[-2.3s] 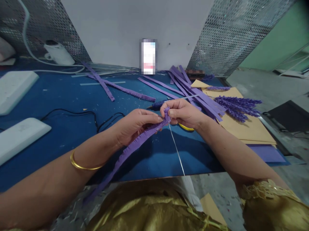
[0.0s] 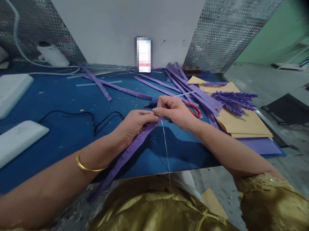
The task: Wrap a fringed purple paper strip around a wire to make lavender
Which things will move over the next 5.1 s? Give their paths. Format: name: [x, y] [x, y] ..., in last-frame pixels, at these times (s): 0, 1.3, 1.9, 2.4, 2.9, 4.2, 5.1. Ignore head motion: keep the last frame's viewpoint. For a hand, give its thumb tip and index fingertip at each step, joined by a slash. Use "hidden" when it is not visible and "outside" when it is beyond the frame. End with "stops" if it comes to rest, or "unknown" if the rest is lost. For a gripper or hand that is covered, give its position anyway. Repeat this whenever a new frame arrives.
fringed purple paper strip: [130, 150] [129, 150] [130, 146] [131, 144] [132, 146] [134, 143] [134, 143]
right hand: [147, 110]/[165, 112] [159, 107]/[150, 108] [162, 108]/[159, 112] [162, 112]/[161, 116] [157, 116]/[164, 115] [150, 113]/[163, 114] [152, 111]/[155, 114]

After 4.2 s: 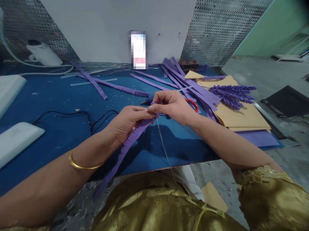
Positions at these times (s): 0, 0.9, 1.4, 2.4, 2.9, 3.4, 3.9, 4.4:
thin wire stem: [164, 148] [168, 144] [169, 145] [168, 145] [169, 146] [162, 146] [158, 147] [157, 147]
left hand: [157, 117]/[155, 116] [157, 116]/[160, 115] [158, 115]/[160, 115] [161, 112]/[159, 112] [159, 113]/[156, 118] [160, 114]/[156, 116] [160, 115]/[155, 117] [156, 113]/[155, 116]
right hand: [145, 110]/[158, 110] [147, 108]/[151, 110] [147, 108]/[151, 110] [154, 109]/[153, 108] [158, 106]/[158, 107] [152, 109]/[158, 108] [147, 108]/[158, 108] [146, 105]/[158, 107]

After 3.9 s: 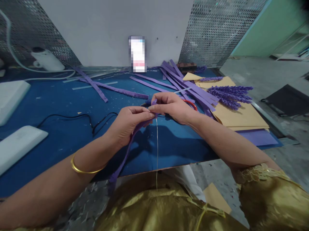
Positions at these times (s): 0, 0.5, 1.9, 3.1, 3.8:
fringed purple paper strip: [132, 138] [132, 139] [129, 129] [131, 133] [133, 135]
thin wire stem: [157, 147] [156, 147] [167, 131] [170, 132] [171, 130]
left hand: [158, 116]/[154, 118] [155, 114]/[153, 117] [148, 98]/[146, 98] [142, 93]/[139, 98] [146, 95]/[147, 100]
right hand: [146, 110]/[157, 109] [145, 107]/[157, 109] [148, 112]/[150, 122] stops

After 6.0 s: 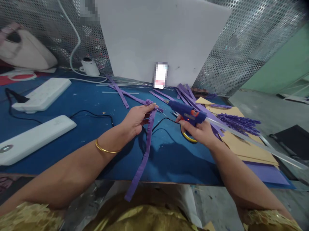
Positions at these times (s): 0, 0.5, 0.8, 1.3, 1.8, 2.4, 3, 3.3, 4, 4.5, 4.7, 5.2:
thin wire stem: [171, 119] [169, 122] [169, 122] [169, 122] [169, 122] [162, 112] [162, 112] [162, 112] [162, 112] [171, 122] [179, 130] [185, 141]
blue hot glue gun: [187, 112] [176, 121] [176, 121] [175, 121] [175, 121] [175, 122] [175, 124] [175, 124] [175, 125] [191, 107] [182, 117] [178, 117]
left hand: [160, 103]/[157, 107] [160, 103]/[158, 107] [161, 104]/[159, 108] [161, 104]/[159, 108] [161, 104]/[160, 107] [160, 104]/[159, 107] [160, 103]/[158, 107] [159, 103]/[158, 106] [159, 103]/[157, 106] [160, 105]/[158, 108] [162, 107]/[160, 110] [169, 113]/[167, 116]
right hand: [179, 120]/[178, 120] [170, 127]/[178, 128] [170, 126]/[178, 128] [170, 126]/[180, 128] [170, 127]/[180, 129] [169, 130]/[181, 130] [170, 131]/[181, 132] [169, 132]/[181, 132] [169, 133]/[180, 133] [189, 102]/[185, 111] [178, 112]/[177, 117] [178, 116]/[179, 115]

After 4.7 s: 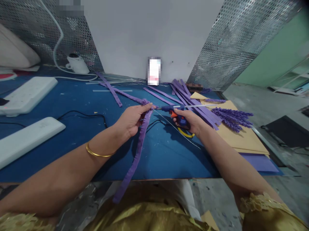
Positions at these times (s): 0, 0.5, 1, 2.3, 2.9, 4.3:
fringed purple paper strip: [140, 144] [143, 144] [146, 153] [144, 153] stops
thin wire stem: [174, 126] [180, 138] [179, 151] [178, 155] [175, 159] [172, 160]
blue hot glue gun: [177, 114] [173, 113] [165, 114] stops
left hand: [156, 103]/[154, 107] [162, 109]/[162, 113] [174, 127]/[169, 130] [171, 132]/[170, 134] stops
right hand: [173, 109]/[172, 113] [173, 113]/[174, 111] [167, 121]/[165, 120] [169, 123]/[166, 123] [165, 126]/[169, 124] [163, 123]/[170, 123]

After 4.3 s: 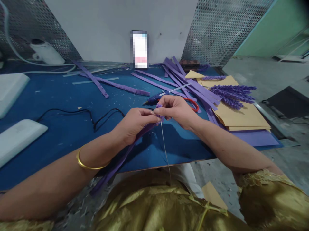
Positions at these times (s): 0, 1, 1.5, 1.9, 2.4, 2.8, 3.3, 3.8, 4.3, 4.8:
fringed purple paper strip: [133, 144] [132, 141] [137, 142] [137, 142] [135, 140] [134, 144] [134, 144] [135, 139] stops
thin wire stem: [165, 149] [161, 144] [165, 143] [170, 144] [165, 143] [164, 144] [165, 145] [171, 142] [172, 142] [164, 144]
left hand: [164, 120]/[162, 120] [162, 114]/[160, 115] [162, 117]/[158, 120] [161, 118]/[158, 122] [161, 117]/[159, 118] [165, 120]/[160, 120] [163, 120]/[161, 120] [164, 112]/[160, 114] [162, 114]/[159, 118] [163, 116]/[160, 118]
right hand: [151, 111]/[160, 110] [158, 109]/[157, 103] [160, 110]/[160, 105] [157, 114]/[163, 110] [152, 114]/[163, 108] [150, 114]/[163, 109] [149, 113]/[163, 110] [159, 107]/[156, 103] [162, 105]/[161, 102] [155, 110]/[163, 105]

